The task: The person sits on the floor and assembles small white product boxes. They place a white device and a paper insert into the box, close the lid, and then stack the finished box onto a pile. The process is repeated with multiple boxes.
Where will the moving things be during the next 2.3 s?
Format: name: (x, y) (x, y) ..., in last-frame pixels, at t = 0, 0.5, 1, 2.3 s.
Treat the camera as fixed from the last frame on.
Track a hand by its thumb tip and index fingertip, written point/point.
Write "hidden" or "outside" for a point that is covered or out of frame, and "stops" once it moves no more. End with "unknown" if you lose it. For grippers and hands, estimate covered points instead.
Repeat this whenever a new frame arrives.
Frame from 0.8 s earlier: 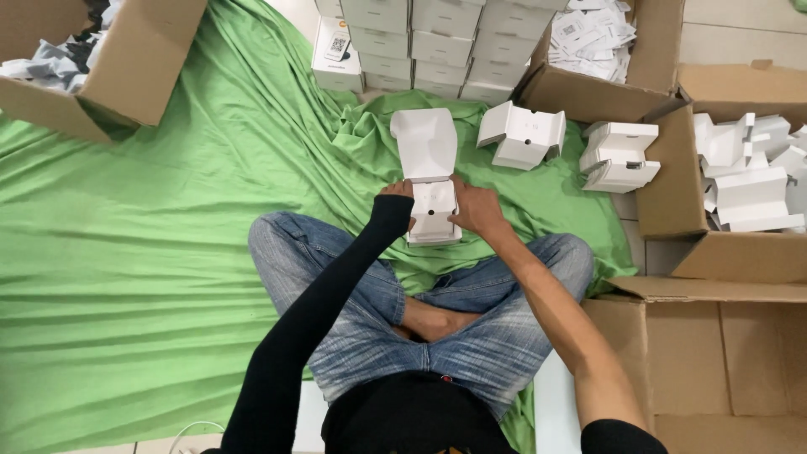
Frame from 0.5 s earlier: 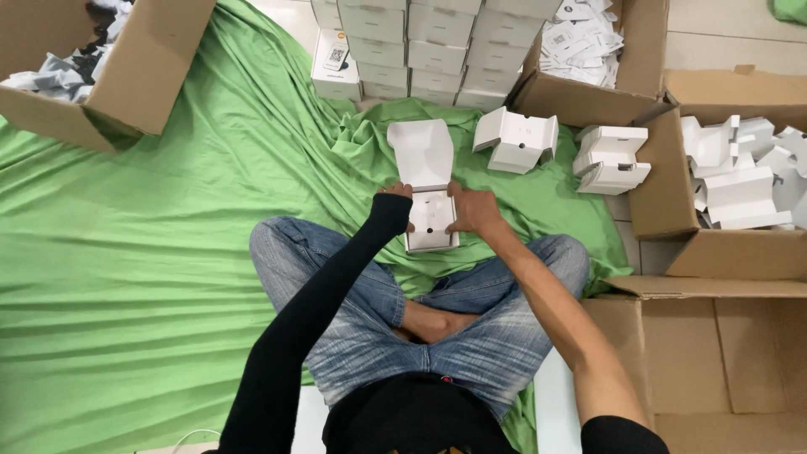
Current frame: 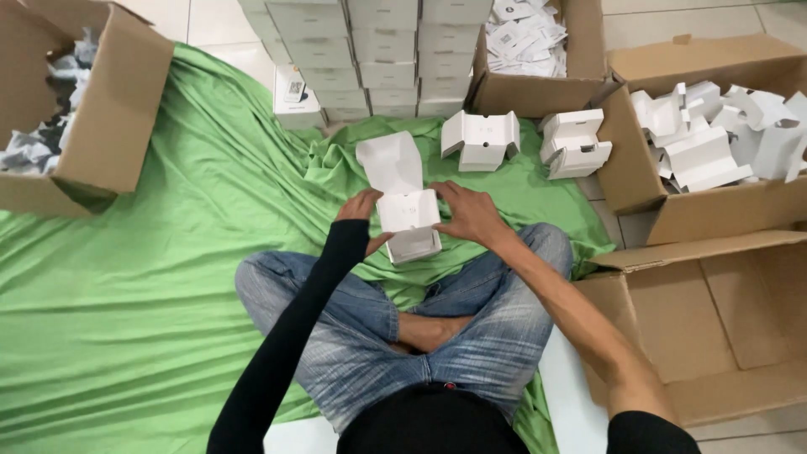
white folded cardboard insert: (409, 212) (434, 229) (436, 252) (690, 259)
left hand: (388, 235)/(378, 194) (405, 244)/(399, 199) (405, 242)/(408, 227) (638, 249)/(688, 210)
right hand: (437, 227)/(433, 184) (462, 246)/(464, 194) (471, 238)/(466, 218) (690, 301)/(742, 263)

